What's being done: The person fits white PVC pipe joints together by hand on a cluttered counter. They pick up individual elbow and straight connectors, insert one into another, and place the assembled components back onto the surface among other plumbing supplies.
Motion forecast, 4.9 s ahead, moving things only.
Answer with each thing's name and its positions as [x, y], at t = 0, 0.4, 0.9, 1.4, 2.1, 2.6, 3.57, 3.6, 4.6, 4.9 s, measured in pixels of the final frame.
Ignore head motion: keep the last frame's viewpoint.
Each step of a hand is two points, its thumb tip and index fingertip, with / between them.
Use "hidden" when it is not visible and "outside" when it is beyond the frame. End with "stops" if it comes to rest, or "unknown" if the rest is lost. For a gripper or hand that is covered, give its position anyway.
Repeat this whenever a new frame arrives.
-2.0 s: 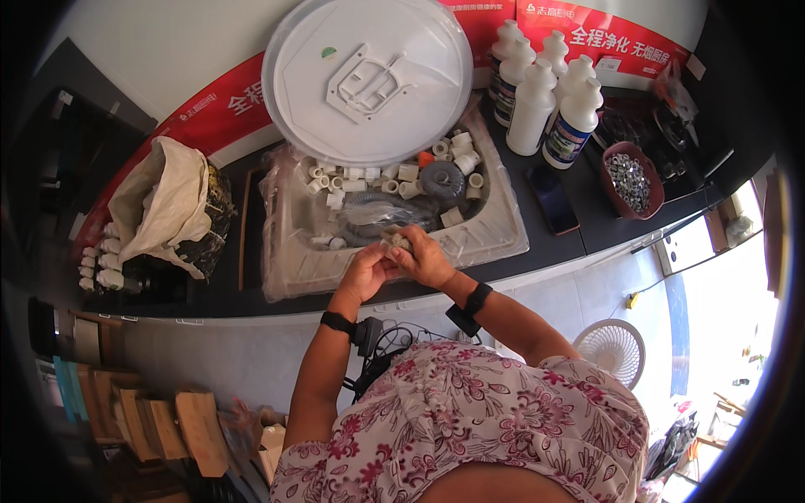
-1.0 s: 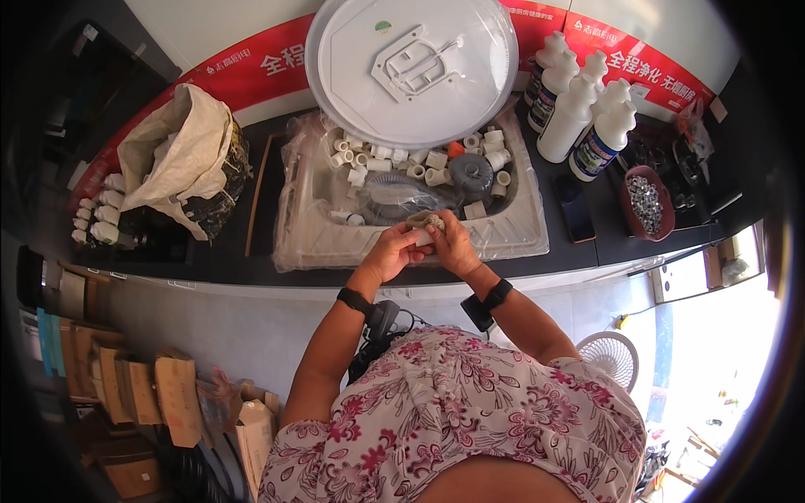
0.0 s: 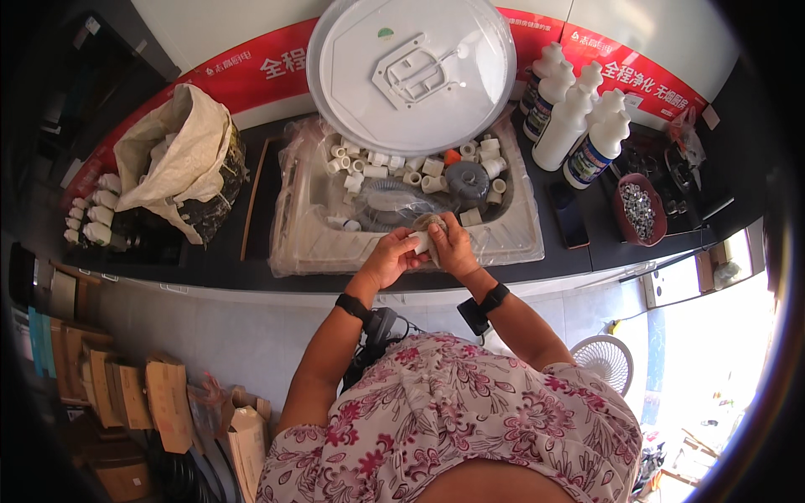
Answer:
left hand: [416, 237]/[421, 236] [408, 235]/[419, 232] [410, 237]/[420, 229] [417, 238]/[424, 232] [415, 237]/[425, 232] [403, 226]/[422, 228] [406, 229]/[422, 231] [407, 231]/[422, 231] stops
right hand: [430, 231]/[431, 222] [419, 245]/[423, 222] [427, 234]/[425, 220] [421, 241]/[424, 221] [421, 242]/[423, 220] [416, 248]/[420, 220] [421, 244]/[423, 219] [421, 243]/[423, 219] [424, 237]/[429, 222] [426, 234]/[429, 223]

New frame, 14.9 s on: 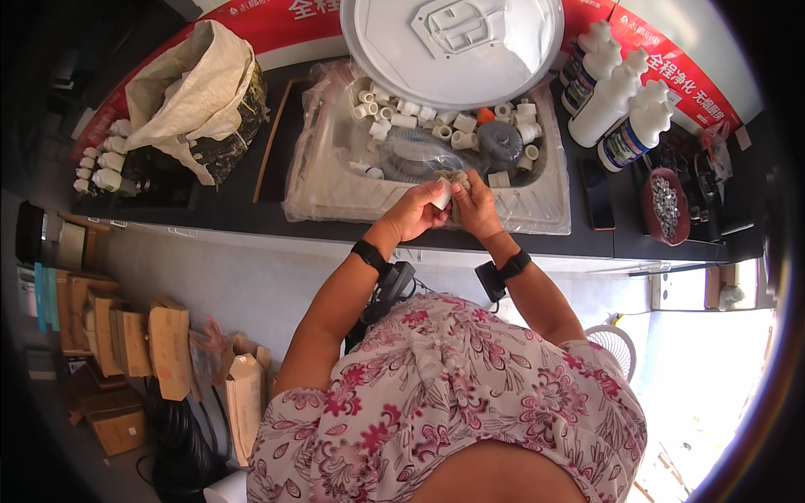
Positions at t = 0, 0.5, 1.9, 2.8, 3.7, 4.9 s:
left hand: [440, 182]/[449, 192] [442, 184]/[448, 190] [279, 45]/[286, 45] [365, 109]/[364, 115] [376, 120]/[369, 108] [414, 164]/[436, 162]
right hand: [450, 191]/[454, 184] [449, 189]/[452, 180] [461, 179]/[467, 180] [466, 186]/[471, 186] [463, 189]/[469, 187] [472, 172]/[468, 156]

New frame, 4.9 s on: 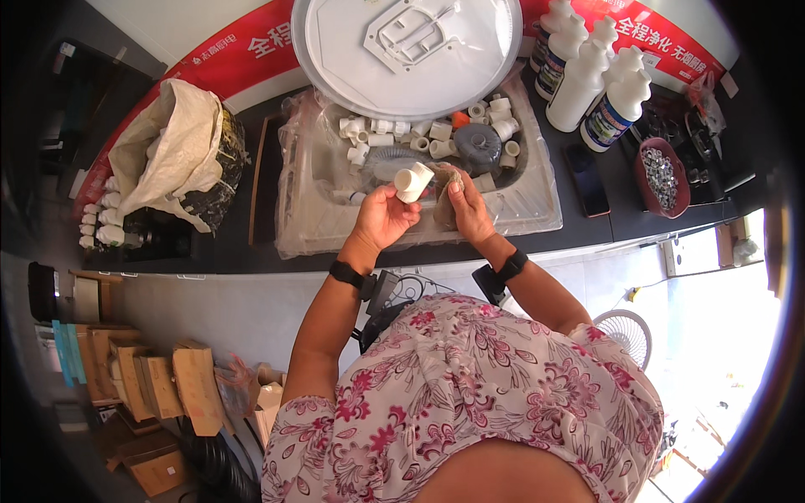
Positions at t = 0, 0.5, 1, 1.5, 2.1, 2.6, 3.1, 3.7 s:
white PVC elbow fitting: [413, 181] [427, 203] [426, 202] [425, 199] [422, 200] [422, 201] [415, 201] [415, 199]
left hand: [394, 186]/[416, 180] [407, 186]/[433, 199] [416, 192]/[434, 199] [405, 186]/[426, 192] [411, 195]/[424, 194] [411, 192]/[425, 191] [411, 199]/[422, 193] [411, 201]/[422, 191]
right hand: [452, 184]/[447, 168] [437, 207]/[442, 183] [440, 190]/[442, 183] [440, 187]/[442, 181] [432, 181]/[440, 177] [438, 175]/[445, 174] [426, 194]/[434, 185] [442, 179]/[440, 170]

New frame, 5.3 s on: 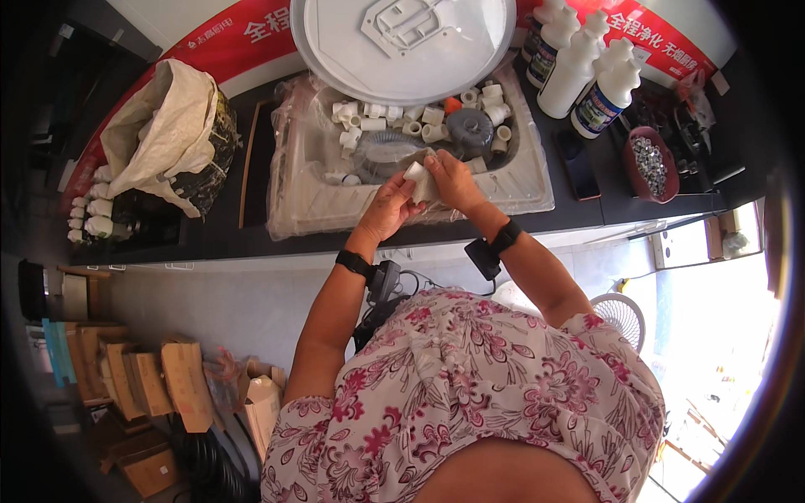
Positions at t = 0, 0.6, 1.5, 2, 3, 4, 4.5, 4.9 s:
white PVC elbow fitting: [415, 174] [414, 183] [412, 178] [412, 181] [423, 189] [409, 190] [406, 176] [409, 178]
left hand: [409, 181]/[419, 174] [409, 182]/[418, 180] [413, 186]/[419, 171] [415, 195]/[420, 173] [410, 181]/[418, 177] [409, 186]/[415, 182] [399, 185]/[401, 180] [409, 189]/[409, 175]
right hand: [425, 162]/[432, 166] [420, 160]/[424, 159] [428, 155]/[435, 154] [420, 167]/[424, 159] [428, 161]/[433, 161] [418, 186]/[417, 170] [428, 170]/[422, 161] [415, 167]/[420, 152]

